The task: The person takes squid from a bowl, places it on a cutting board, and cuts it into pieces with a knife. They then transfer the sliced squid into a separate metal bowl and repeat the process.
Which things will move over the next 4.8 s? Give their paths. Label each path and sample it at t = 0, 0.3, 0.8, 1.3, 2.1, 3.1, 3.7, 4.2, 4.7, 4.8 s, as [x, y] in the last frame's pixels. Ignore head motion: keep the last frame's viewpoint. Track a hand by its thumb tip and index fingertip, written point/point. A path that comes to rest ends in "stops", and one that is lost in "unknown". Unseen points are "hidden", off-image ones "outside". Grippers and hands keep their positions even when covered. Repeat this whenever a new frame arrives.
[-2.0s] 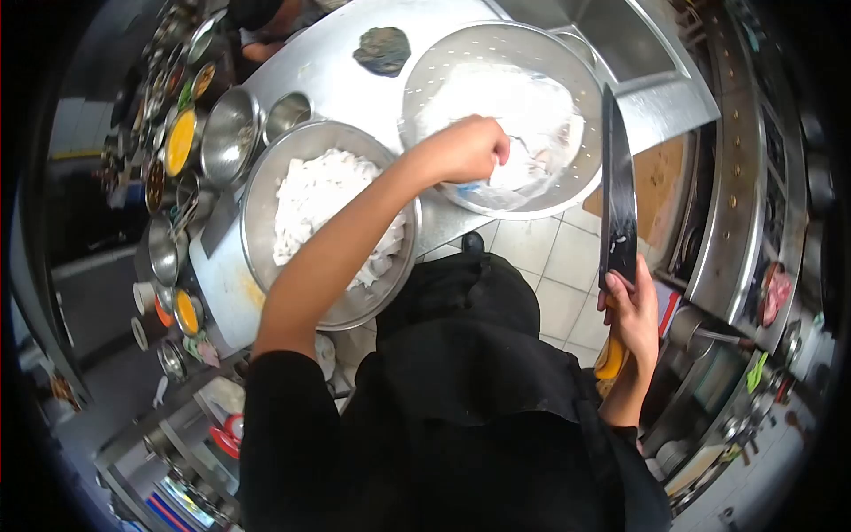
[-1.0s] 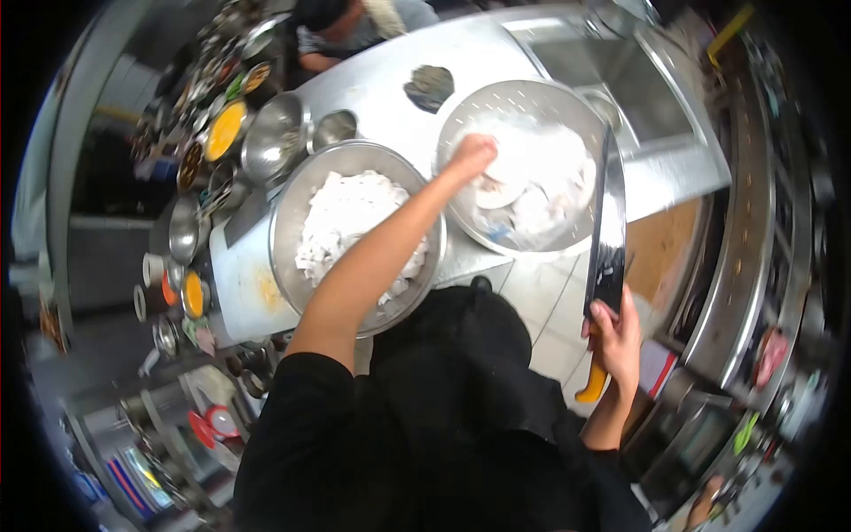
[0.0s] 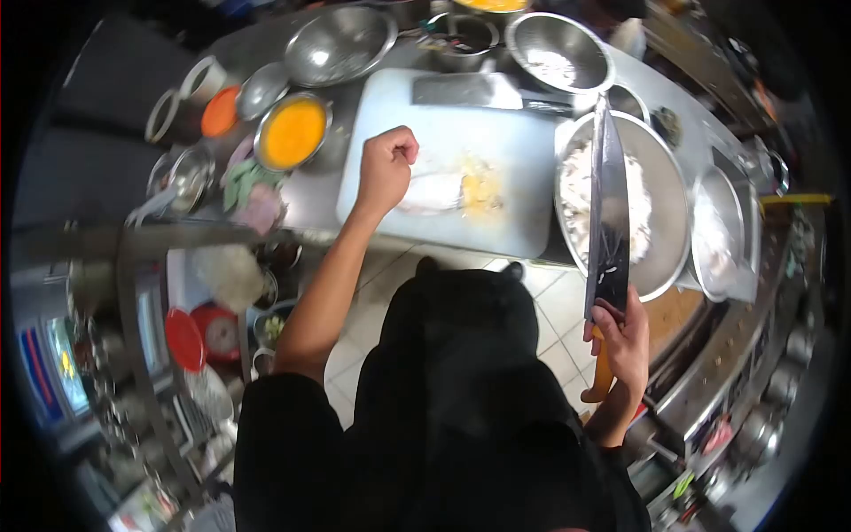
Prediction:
long knife with yellow handle: [609, 250] [679, 306] [496, 244] [464, 201] [444, 179] [449, 189] [473, 237] [488, 206] [472, 218] [470, 216]
left hand: [396, 154]/[406, 154] [590, 172]/[606, 162] [432, 192]/[436, 185] [441, 188]/[445, 179] [428, 194]/[431, 183] [419, 192]/[422, 180] stops
right hand: [598, 307]/[603, 280] [637, 336]/[657, 313] [502, 293]/[510, 276] [476, 235]/[480, 223] [460, 208]/[464, 193] [463, 217]/[468, 196] [489, 273]/[493, 257] [499, 240]/[507, 225] [489, 251]/[493, 236] [488, 251]/[493, 237]

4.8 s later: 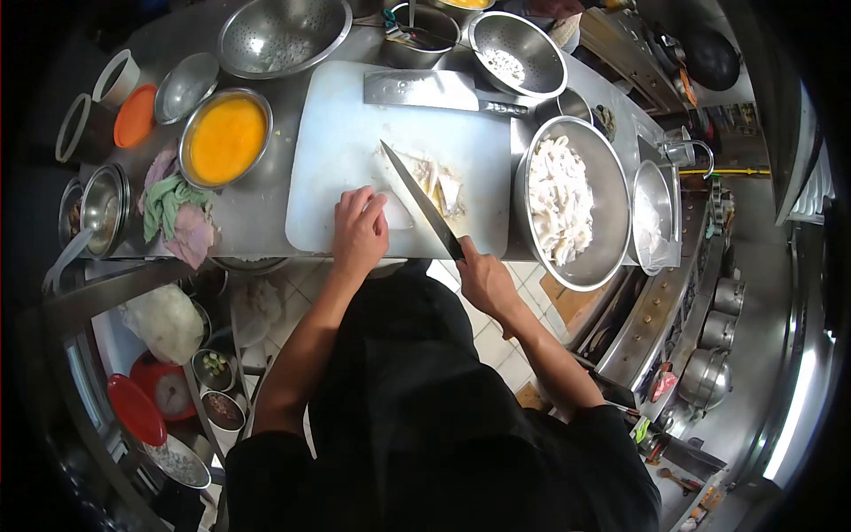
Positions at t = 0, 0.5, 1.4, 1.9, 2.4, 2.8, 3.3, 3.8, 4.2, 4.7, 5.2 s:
long knife with yellow handle: [439, 226] [440, 226] [407, 212] [428, 262] [416, 211] [417, 229] [449, 234] [432, 266] [399, 221] [413, 258] [412, 222]
white squid piece: [396, 207] [392, 211] [385, 216] [385, 216] [380, 208] [379, 214] [375, 214] [375, 218] [377, 218] [370, 223] [376, 217]
left hand: [380, 209]/[383, 196] [377, 213]/[381, 201] [376, 214]/[380, 202] [374, 213]/[378, 198] [366, 215]/[368, 202] [368, 215]/[370, 201] [365, 216]/[367, 202] [367, 216]/[368, 200] [365, 220]/[367, 206] [359, 223]/[360, 210] [345, 221]/[348, 214]
right hand: [461, 261]/[465, 246] [464, 261]/[468, 248] [431, 238]/[433, 222] [450, 293]/[454, 276] [432, 239]/[436, 221] [439, 264]/[443, 248] [468, 271]/[471, 255] [465, 299]/[464, 283] [422, 245]/[423, 229] [446, 289]/[445, 274] [433, 247]/[434, 230]

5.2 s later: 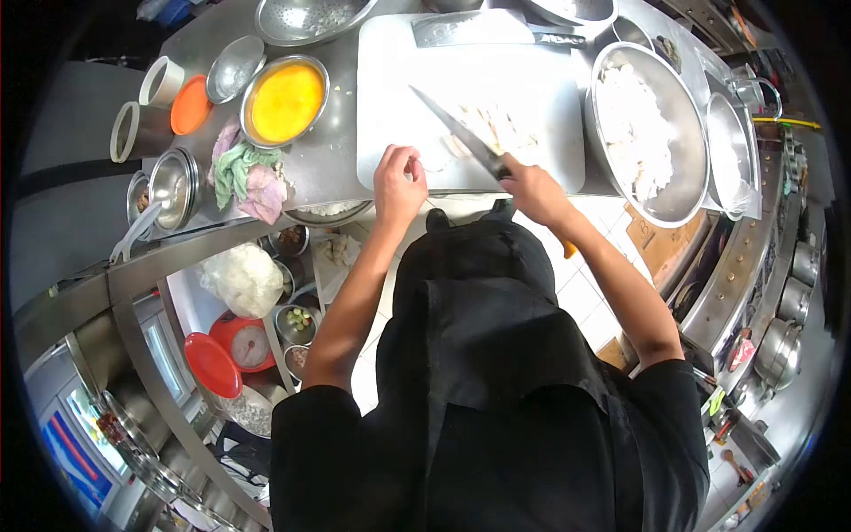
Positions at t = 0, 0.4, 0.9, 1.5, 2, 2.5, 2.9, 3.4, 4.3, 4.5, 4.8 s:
long knife with yellow handle: [483, 154] [633, 158] [672, 174] [729, 186] [727, 201] [715, 201] [729, 207] [752, 202] [749, 223] [752, 235] [755, 239]
white squid piece: [445, 152] [497, 127] [520, 117] [678, 126] hidden hidden hidden hidden hidden hidden hidden
white squid piece: hidden hidden hidden hidden hidden hidden hidden hidden hidden [715, 170] [693, 149]
left hand: [415, 159]/[416, 151] [499, 142]/[484, 88] [517, 120]/[517, 108] [678, 130]/[678, 105] [480, 79]/[482, 76] [551, 62]/[542, 49] [588, 41]/[586, 40] [642, 143]/[641, 115] [745, 166]/[743, 151] [714, 171]/[711, 169] [696, 155]/[693, 145]
right hand: [507, 178]/[506, 161] [632, 189]/[635, 168] [673, 208]/[672, 189] [727, 215]/[726, 194] [721, 229]/[722, 214] [712, 224]/[712, 217] [728, 232]/[727, 219] [752, 227]/[749, 212] [749, 244]/[748, 231] [751, 253]/[750, 241] [754, 260]/[751, 250]

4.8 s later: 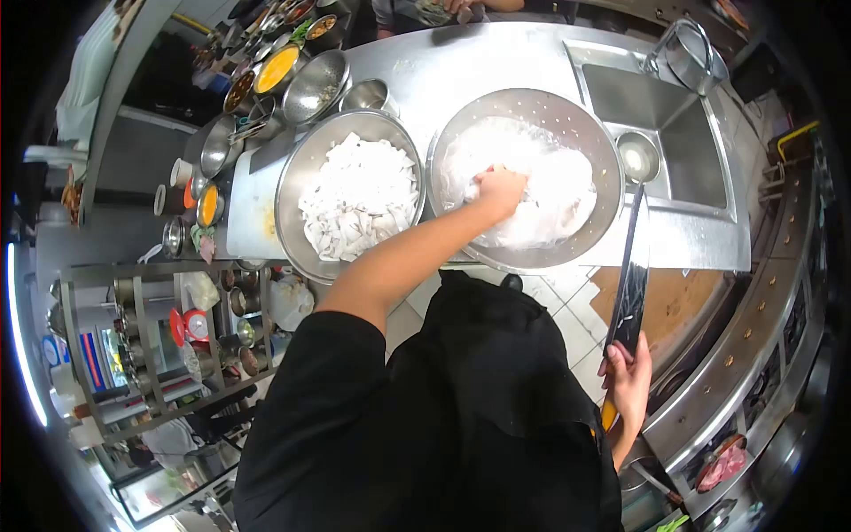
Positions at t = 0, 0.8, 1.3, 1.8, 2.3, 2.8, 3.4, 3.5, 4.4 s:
long knife with yellow handle: [628, 306] [541, 228] [323, 251] [266, 253] [259, 256] [268, 249] [262, 249] [261, 234] [257, 237]
white squid piece: [508, 184] [380, 132] [253, 230] [245, 227] [245, 240] [242, 225] stops
left hand: [509, 191]/[512, 178] [352, 138]/[354, 120] [250, 222]/[256, 207] [251, 230]/[247, 216] [244, 235]/[246, 227] [234, 222]/[232, 208] [247, 219]/[245, 213] stops
right hand: [612, 345]/[623, 326] [531, 287]/[546, 246] [316, 293]/[329, 269] [266, 274]/[273, 259] [267, 279]/[271, 266] [275, 278]/[278, 267] [262, 270]/[264, 261] [265, 253]/[263, 242] [258, 256]/[259, 247]

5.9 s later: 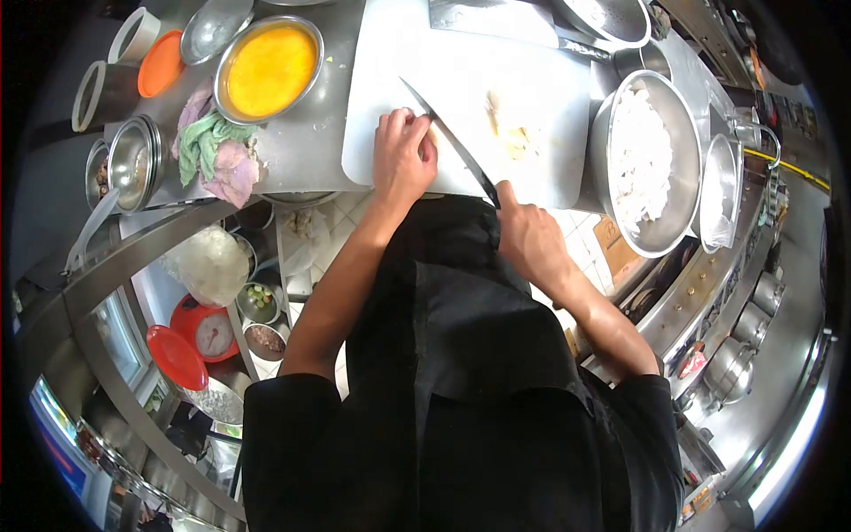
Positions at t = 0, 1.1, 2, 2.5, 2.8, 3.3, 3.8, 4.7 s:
long knife with yellow handle: [476, 170] [463, 178] [418, 156] [568, 148] [638, 199] [700, 207] [696, 220] [702, 225]
white squid piece: [437, 140] [426, 147] [407, 150] [463, 114] [516, 117] [679, 127] [687, 124] [771, 145]
left hand: [426, 134]/[431, 117] [414, 141]/[417, 125] [402, 149]/[402, 133] [461, 123]/[462, 85] [517, 123]/[524, 92] [679, 135]/[689, 130] [687, 132]/[687, 124] [784, 144]/[782, 136]
right hand: [512, 217]/[509, 195] [502, 234]/[500, 206] [452, 194]/[446, 169] [566, 179]/[571, 158] [632, 220]/[632, 209] [695, 232]/[695, 213] [695, 241]/[697, 221] [699, 251]/[697, 234]

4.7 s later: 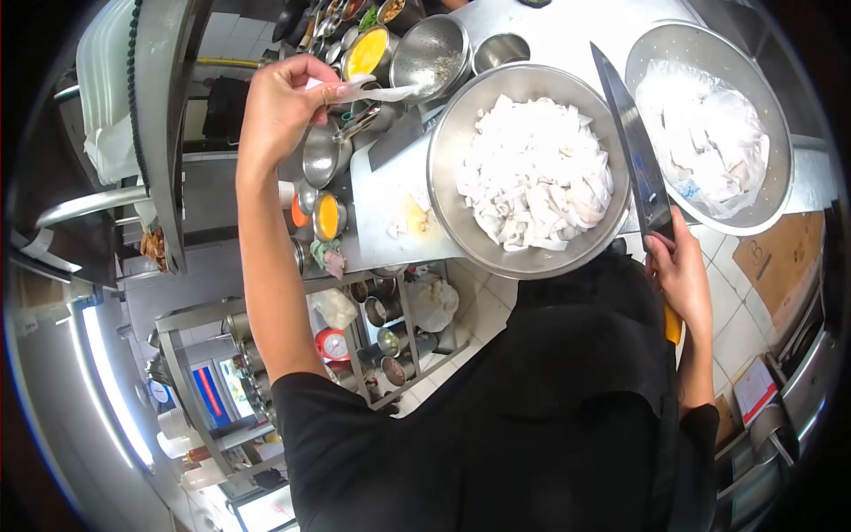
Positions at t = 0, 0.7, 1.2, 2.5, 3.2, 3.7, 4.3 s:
long knife with yellow handle: [649, 193] [670, 208] [645, 197] [640, 200] [635, 200] [632, 207] [625, 209]
thin white squid strip: hidden [526, 136] [434, 118] [481, 185] [427, 140] [433, 134] [417, 114]
left hand: [333, 88]/[339, 78] [529, 135]/[530, 130] [407, 114]/[423, 114] [483, 169]/[497, 169] [429, 139]/[435, 146] [432, 143]/[438, 112] [390, 111]/[400, 99]
right hand: [651, 240]/[660, 211] [664, 249]/[676, 218] [647, 245]/[658, 208] [641, 252]/[655, 211] [638, 248]/[649, 215] [636, 253]/[641, 232] [626, 254]/[639, 208]

